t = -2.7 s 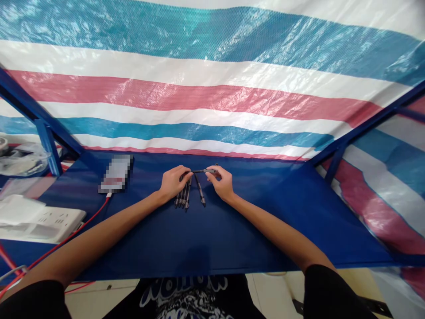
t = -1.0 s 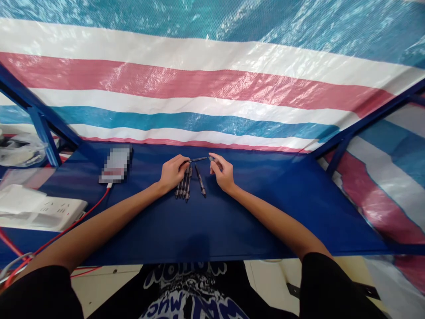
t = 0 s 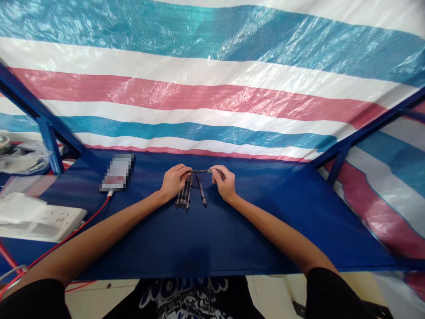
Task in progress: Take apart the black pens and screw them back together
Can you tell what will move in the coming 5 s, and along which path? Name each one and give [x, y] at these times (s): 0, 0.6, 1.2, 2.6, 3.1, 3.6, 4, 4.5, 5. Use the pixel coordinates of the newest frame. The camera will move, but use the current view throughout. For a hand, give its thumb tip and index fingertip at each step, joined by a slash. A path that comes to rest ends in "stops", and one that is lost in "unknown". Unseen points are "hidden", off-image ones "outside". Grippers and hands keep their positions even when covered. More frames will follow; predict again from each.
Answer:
black pen: [198, 172] [197, 172] [196, 173] [197, 176] [199, 177] [200, 179] stops
left hand: [190, 171]/[193, 172] [190, 171]/[193, 171] [190, 172]/[193, 172] [189, 176]/[193, 176] [189, 178]/[194, 177] [190, 180]/[195, 179] stops
right hand: [213, 169]/[210, 169] [210, 171]/[207, 170] [209, 172]/[205, 172] [202, 177]/[199, 174] [203, 179]/[202, 178] [202, 182]/[202, 182] [205, 179]/[205, 179] [204, 181]/[204, 182] [202, 182]/[203, 184]

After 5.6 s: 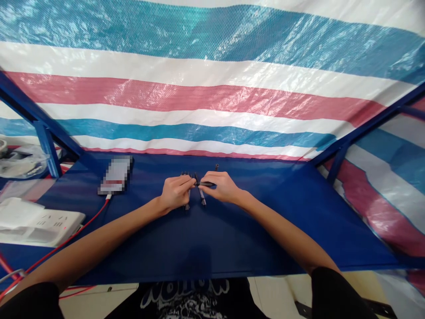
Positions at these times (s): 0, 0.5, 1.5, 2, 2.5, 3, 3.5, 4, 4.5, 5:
black pen: [201, 183] [202, 186] [202, 182] [202, 180] [202, 179] [201, 181] [202, 181] [203, 178] stops
left hand: [191, 182]/[195, 186] [191, 184]/[197, 186] [191, 180]/[196, 183] [192, 179]/[196, 180] [191, 180]/[196, 181] [192, 181]/[196, 180] [192, 179]/[195, 181] [189, 175]/[193, 176] [191, 174]/[194, 175] [195, 177]/[199, 174]
right hand: [199, 186]/[201, 186] [199, 188]/[200, 188] [200, 184]/[200, 183] [201, 183]/[201, 181] [201, 183]/[200, 182] [201, 183]/[200, 183] [200, 183]/[199, 183] [204, 178]/[203, 178] stops

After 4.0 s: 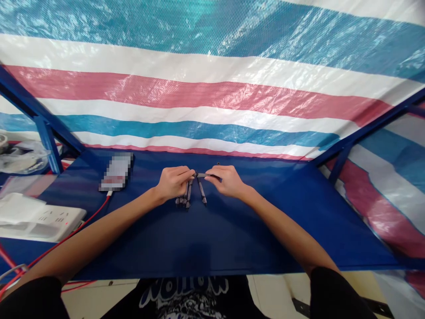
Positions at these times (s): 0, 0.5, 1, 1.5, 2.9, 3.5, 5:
black pen: [204, 175] [204, 171] [206, 174] [207, 172] [194, 190] stops
black pen: [202, 191] [202, 191] [202, 191] [202, 191] [202, 191] [206, 187] [190, 164]
left hand: [190, 173]/[194, 174] [192, 171]/[195, 172] [196, 175]/[200, 171] [198, 176]/[200, 171] [186, 164]/[184, 173] [189, 168]/[187, 174] [181, 167]/[192, 160]
right hand: [205, 175]/[204, 175] [207, 173]/[208, 175] [205, 175]/[204, 174] [206, 173]/[206, 175] [203, 170]/[200, 166] [204, 185]/[199, 177] [223, 159]/[218, 157]

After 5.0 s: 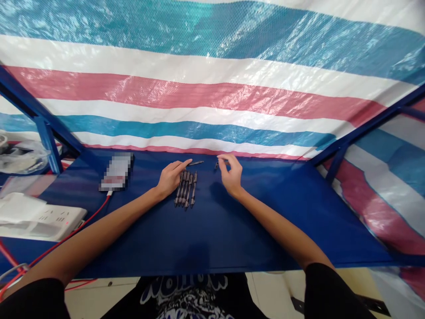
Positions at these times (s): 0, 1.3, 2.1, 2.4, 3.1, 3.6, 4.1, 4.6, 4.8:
black pen: [190, 165] [196, 170] [192, 169] [192, 170] [193, 174] [194, 173] [198, 169] [201, 172] [200, 173]
small pen tip cone: [216, 164] [210, 169] [203, 168] [201, 170] hidden hidden hidden hidden hidden
left hand: [180, 168]/[192, 161] [186, 169]/[193, 167] [186, 170]/[193, 167] [185, 170]/[192, 168] [188, 175]/[193, 172] [188, 175]/[194, 171] [188, 171]/[192, 168] [188, 176]/[193, 173] [189, 176]/[193, 173]
right hand: [222, 160]/[217, 158] [212, 170]/[210, 166] [209, 168]/[202, 166] [207, 170]/[200, 167] [203, 178]/[195, 171] [203, 175]/[196, 171] [206, 169]/[202, 164] [205, 174]/[203, 172] [204, 176]/[202, 173]

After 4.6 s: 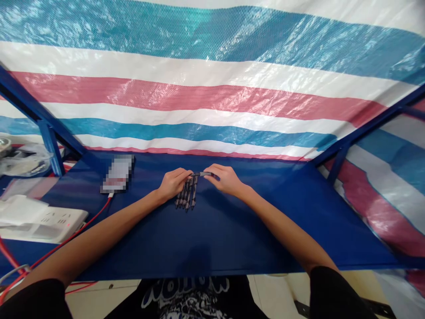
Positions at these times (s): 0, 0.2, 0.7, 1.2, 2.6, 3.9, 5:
left hand: [189, 177]/[194, 174] [190, 177]/[194, 175] [189, 176]/[197, 175] [189, 177]/[198, 177] [188, 175]/[197, 175] [190, 178]/[198, 180] [190, 179]/[199, 181]

